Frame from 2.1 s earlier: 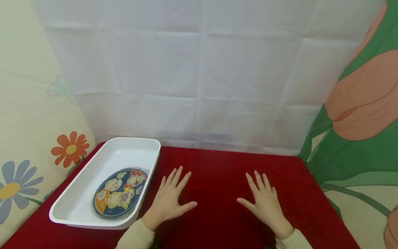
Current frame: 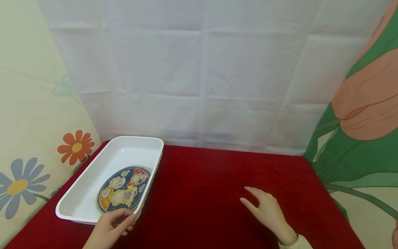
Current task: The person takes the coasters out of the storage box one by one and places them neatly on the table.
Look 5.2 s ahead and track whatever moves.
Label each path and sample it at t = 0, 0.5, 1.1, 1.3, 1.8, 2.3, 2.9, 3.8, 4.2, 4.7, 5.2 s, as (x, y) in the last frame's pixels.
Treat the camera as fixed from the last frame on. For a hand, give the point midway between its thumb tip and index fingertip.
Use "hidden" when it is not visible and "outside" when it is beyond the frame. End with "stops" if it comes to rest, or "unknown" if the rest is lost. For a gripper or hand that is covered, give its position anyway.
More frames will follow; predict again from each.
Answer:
left hand: (136, 219) (117, 227) (101, 222) stops
right hand: (245, 195) (246, 197) (245, 196) (243, 196) (222, 192) (205, 183) (190, 175) (163, 173) (148, 177) (136, 183) (131, 186)

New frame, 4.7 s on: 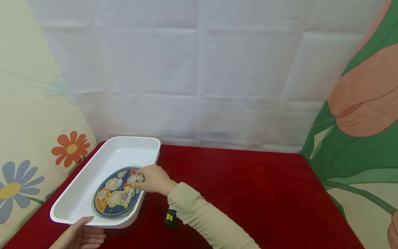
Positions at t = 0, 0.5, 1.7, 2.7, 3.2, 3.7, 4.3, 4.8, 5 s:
right hand: (133, 184) (128, 187) (125, 198) (132, 197) (132, 197) (132, 190) (128, 187) (130, 188) (132, 184)

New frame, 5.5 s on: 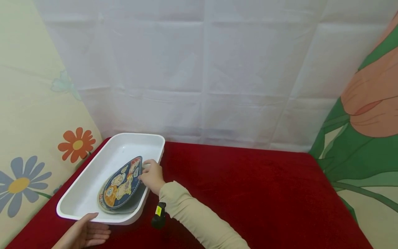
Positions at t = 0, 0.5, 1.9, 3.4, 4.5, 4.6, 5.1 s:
round blue cartoon coaster: (124, 183) (128, 182) (131, 179) (141, 176) (158, 177) (159, 178) (166, 178)
right hand: (140, 172) (141, 172) (141, 167) (153, 162) (171, 163) (173, 163) (183, 164)

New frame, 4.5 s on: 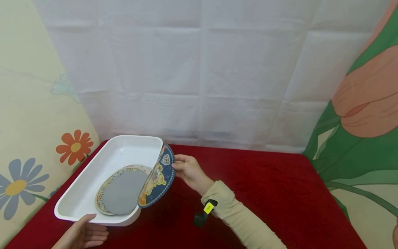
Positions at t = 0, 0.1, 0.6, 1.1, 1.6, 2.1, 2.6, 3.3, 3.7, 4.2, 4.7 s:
round blue cartoon coaster: (156, 177) (158, 178) (165, 178) (168, 180) (168, 182) (171, 180) (178, 177) (202, 172) (208, 169) (219, 167) (231, 166)
right hand: (170, 163) (172, 164) (181, 164) (184, 167) (182, 167) (186, 164) (196, 163) (212, 157) (221, 155) (232, 154) (245, 153)

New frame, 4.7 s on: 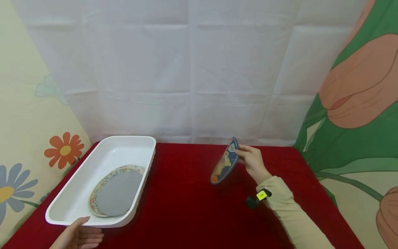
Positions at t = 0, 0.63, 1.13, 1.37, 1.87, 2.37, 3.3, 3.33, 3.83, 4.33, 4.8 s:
round blue cartoon coaster: (225, 162) (235, 160) (243, 158) (248, 157) (256, 156) (265, 153) (276, 156) (276, 157) (280, 166) (282, 169) (283, 171)
right hand: (238, 149) (249, 146) (256, 145) (261, 145) (271, 144) (281, 141) (298, 147) (298, 148) (304, 158) (307, 167) (311, 175)

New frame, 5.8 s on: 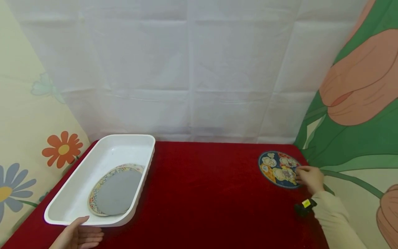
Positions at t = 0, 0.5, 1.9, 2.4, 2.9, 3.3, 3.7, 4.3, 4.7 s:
right hand: (302, 171) (289, 165) (253, 157) (243, 158) (230, 158) (221, 157) (214, 155) (198, 151) (186, 152)

